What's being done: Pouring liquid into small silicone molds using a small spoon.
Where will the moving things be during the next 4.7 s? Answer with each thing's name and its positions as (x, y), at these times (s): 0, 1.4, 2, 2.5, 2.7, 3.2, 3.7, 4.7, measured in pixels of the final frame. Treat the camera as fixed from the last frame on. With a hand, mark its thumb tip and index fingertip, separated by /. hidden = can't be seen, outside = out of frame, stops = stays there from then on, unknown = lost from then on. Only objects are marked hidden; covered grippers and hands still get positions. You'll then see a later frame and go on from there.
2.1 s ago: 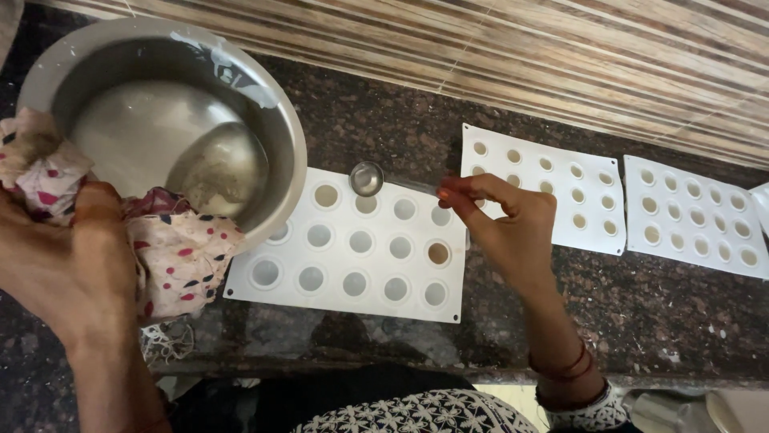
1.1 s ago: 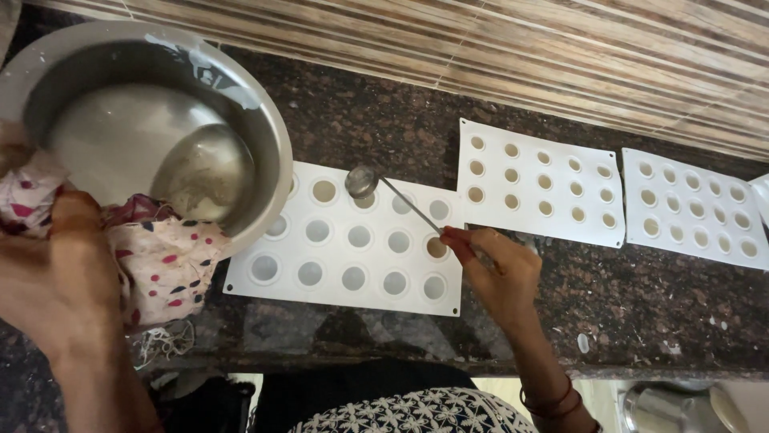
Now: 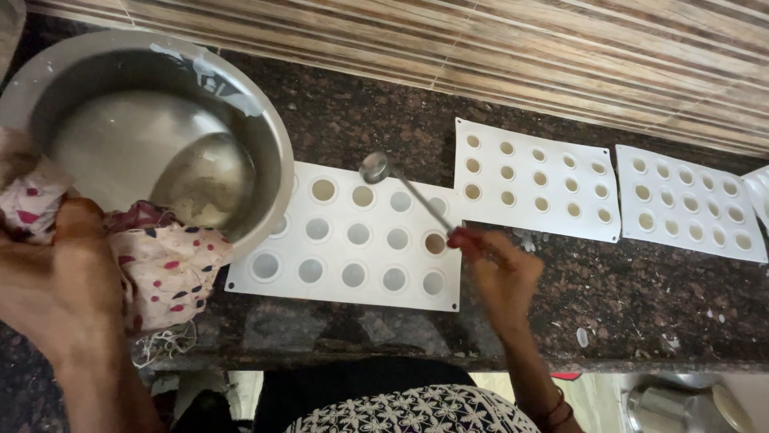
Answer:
round steel pot: (147, 149) (225, 167) (232, 160) (214, 167) (205, 166) (177, 166) (167, 170) (155, 172)
pink spotted cloth: (147, 257) (199, 267) (210, 264) (197, 267) (191, 267) (169, 272) (161, 274) (154, 277)
small long-handled steel spoon: (406, 184) (312, 187) (358, 172) (438, 150) (443, 150) (407, 170) (397, 173) (389, 184)
left hand: (79, 220)/(60, 191) (141, 214)/(108, 174) (149, 203)/(117, 155) (132, 214)/(104, 187) (124, 228)/(100, 195) (96, 247)/(68, 219) (90, 240)/(61, 202) (84, 249)/(54, 210)
right hand: (463, 241)/(462, 231) (368, 212)/(365, 196) (437, 158)/(438, 141) (546, 113)/(551, 109) (535, 117)/(539, 114) (461, 165)/(462, 152) (445, 182)/(448, 170) (440, 236)/(444, 225)

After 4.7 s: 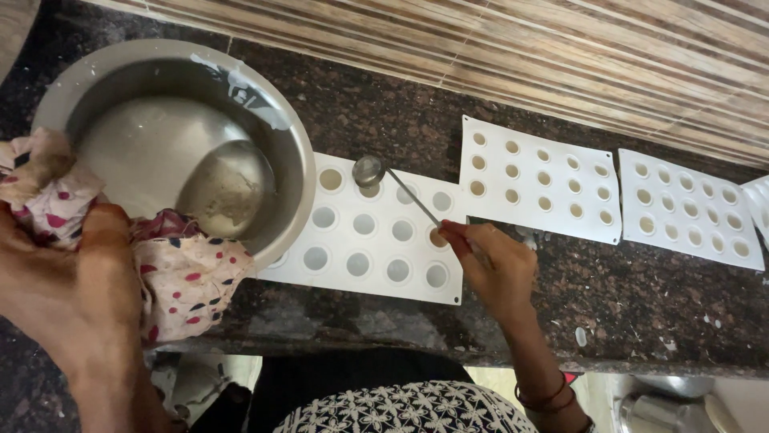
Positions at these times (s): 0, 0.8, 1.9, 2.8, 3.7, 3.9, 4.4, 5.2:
round steel pot: (172, 160) (172, 161) (235, 173) (266, 179) (239, 180) (224, 180) (202, 183) (196, 184)
pink spotted cloth: (166, 265) (166, 266) (215, 270) (237, 273) (220, 274) (208, 277) (189, 283) (185, 282)
small long-handled steel spoon: (399, 182) (395, 187) (349, 155) (333, 183) (456, 146) (449, 147) (408, 159) (403, 168)
left hand: (99, 233)/(72, 193) (100, 224)/(66, 182) (157, 214)/(126, 181) (191, 210)/(165, 186) (164, 232)/(143, 212) (151, 231)/(121, 209) (125, 255)/(101, 232) (125, 249)/(103, 217)
right hand: (448, 234)/(452, 223) (443, 258)/(444, 247) (437, 202)/(440, 194) (380, 206)/(380, 191) (544, 110)/(549, 102) (518, 122)/(523, 111) (455, 149)/(456, 139) (449, 184)/(452, 173)

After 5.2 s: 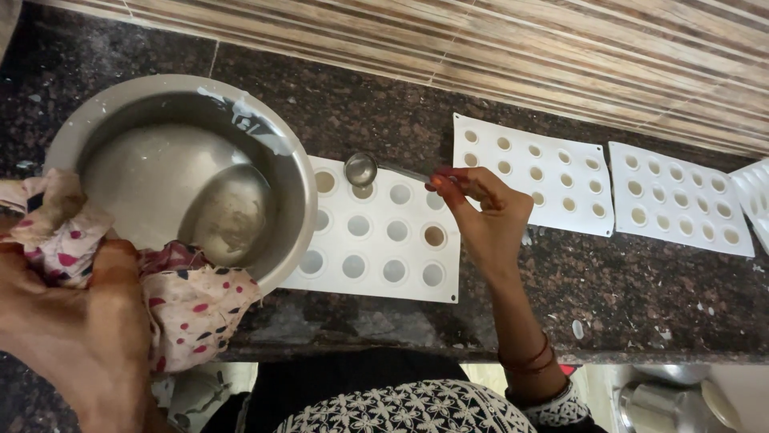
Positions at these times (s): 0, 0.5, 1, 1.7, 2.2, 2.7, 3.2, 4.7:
round steel pot: (180, 192) (176, 193) (173, 193) (180, 194) (176, 195) (209, 196) (249, 196) (282, 190)
pink spotted cloth: (172, 293) (168, 294) (166, 296) (173, 296) (167, 297) (197, 297) (228, 294) (255, 280)
small long-handled steel spoon: (392, 168) (389, 172) (388, 173) (388, 177) (393, 179) (416, 168) (320, 193) (440, 170)
left hand: (107, 262)/(82, 230) (103, 263)/(79, 231) (97, 264)/(78, 235) (107, 271)/(80, 245) (102, 265)/(83, 239) (134, 258)/(102, 228) (176, 234)/(137, 206) (214, 217)/(184, 187)
right hand: (438, 184)/(441, 172) (437, 192)/(440, 182) (438, 205)/(441, 193) (443, 219)/(445, 208) (457, 215)/(456, 204) (536, 171)/(536, 168) (373, 222)/(373, 207) (524, 136)/(533, 130)

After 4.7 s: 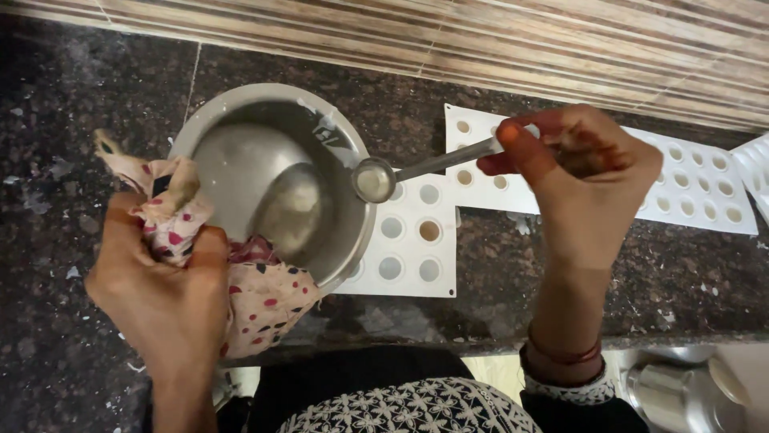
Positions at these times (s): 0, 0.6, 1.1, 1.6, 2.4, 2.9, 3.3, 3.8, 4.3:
round steel pot: (270, 192) (252, 188) (239, 192) (232, 193) (234, 195) (243, 195) (250, 197) (263, 200) (278, 204)
pink spotted cloth: (248, 285) (230, 282) (218, 286) (213, 289) (215, 290) (222, 291) (230, 291) (240, 295) (254, 297)
small long-handled steel spoon: (430, 165) (461, 153) (423, 164) (417, 168) (418, 181) (415, 188) (419, 188) (444, 171) (343, 206)
left hand: (202, 223)/(168, 195) (180, 228)/(153, 208) (167, 235)/(143, 222) (161, 241)/(138, 226) (164, 240)/(139, 228) (171, 238)/(146, 225) (178, 238)/(154, 228) (190, 235)/(162, 203) (209, 236)/(181, 210)
right hand: (513, 126)/(522, 120) (528, 121)/(534, 120) (477, 149)/(476, 146) (464, 170)/(467, 163) (475, 227)/(478, 216) (468, 253)/(467, 241) (471, 243)/(471, 233) (554, 202)/(549, 208) (391, 250)/(396, 240)

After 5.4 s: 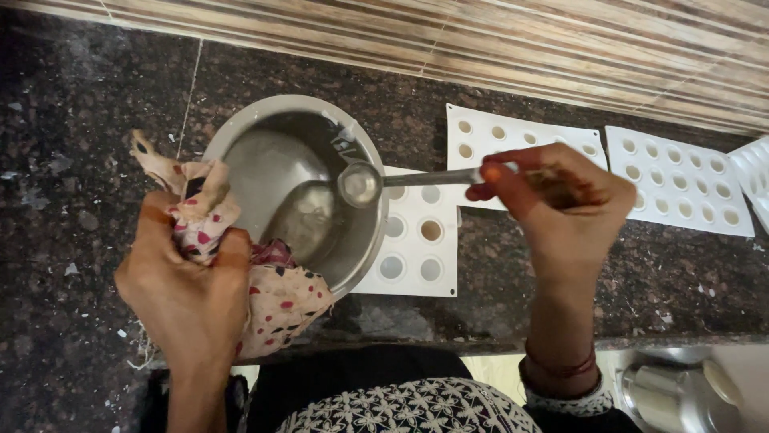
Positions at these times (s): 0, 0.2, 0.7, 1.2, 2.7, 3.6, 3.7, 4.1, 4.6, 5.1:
round steel pot: (292, 200) (284, 194) (264, 194) (251, 194) (255, 199) (264, 197) (270, 198) (281, 203) (291, 205) (300, 203)
pink spotted cloth: (267, 287) (260, 283) (243, 283) (230, 286) (234, 290) (241, 289) (247, 289) (256, 293) (264, 294) (273, 290)
small long-handled steel spoon: (411, 179) (444, 162) (445, 153) (423, 164) (417, 184) (432, 181) (452, 175) (392, 195) (343, 212) (353, 218)
left hand: (226, 224)/(197, 196) (215, 230)/(183, 206) (196, 227)/(157, 202) (183, 234)/(149, 215) (185, 236)/(163, 224) (195, 232)/(162, 196) (201, 229)/(160, 194) (216, 230)/(187, 208) (224, 234)/(202, 211) (238, 229)/(211, 210)
right hand: (499, 168)/(501, 166) (544, 144)/(550, 142) (512, 143)/(515, 141) (465, 174)/(469, 166) (470, 244)/(472, 232) (493, 231)/(491, 226) (522, 224)/(520, 216) (499, 226)/(496, 226) (392, 261)/(393, 248) (406, 249)/(403, 234)

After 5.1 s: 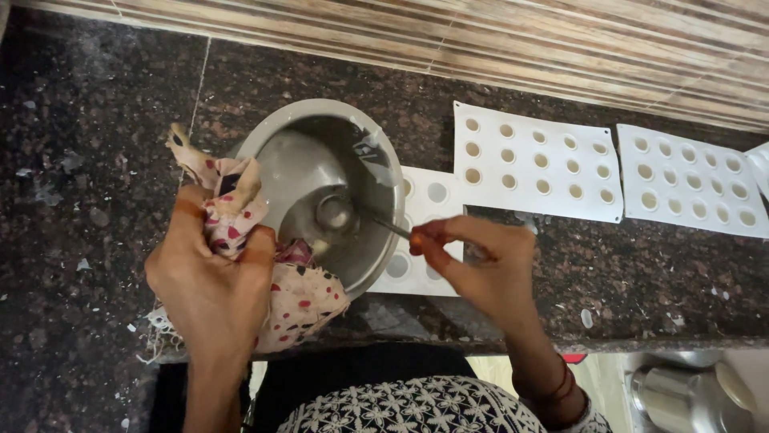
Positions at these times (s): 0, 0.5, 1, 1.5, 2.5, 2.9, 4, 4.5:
round steel pot: (316, 200) (316, 197) (297, 197) (280, 199) (278, 199) (276, 198) (283, 199) (293, 201)
pink spotted cloth: (288, 285) (287, 283) (270, 284) (257, 288) (254, 288) (252, 287) (258, 289) (267, 290)
small long-handled steel spoon: (368, 215) (412, 198) (486, 160) (451, 172) (430, 178) (428, 181) (436, 187) (493, 173)
left hand: (255, 224)/(230, 205) (253, 220)/(228, 200) (236, 225)/(207, 203) (214, 232)/(178, 213) (212, 229)/(182, 203) (211, 234)/(177, 215) (217, 235)/(180, 208) (230, 229)/(200, 207)
right hand: (420, 248)/(417, 233) (483, 192)/(486, 187) (580, 148)/(581, 154) (514, 171)/(516, 166) (480, 215)/(482, 206) (479, 230)/(482, 217) (489, 248)/(488, 239) (609, 229)/(602, 236)

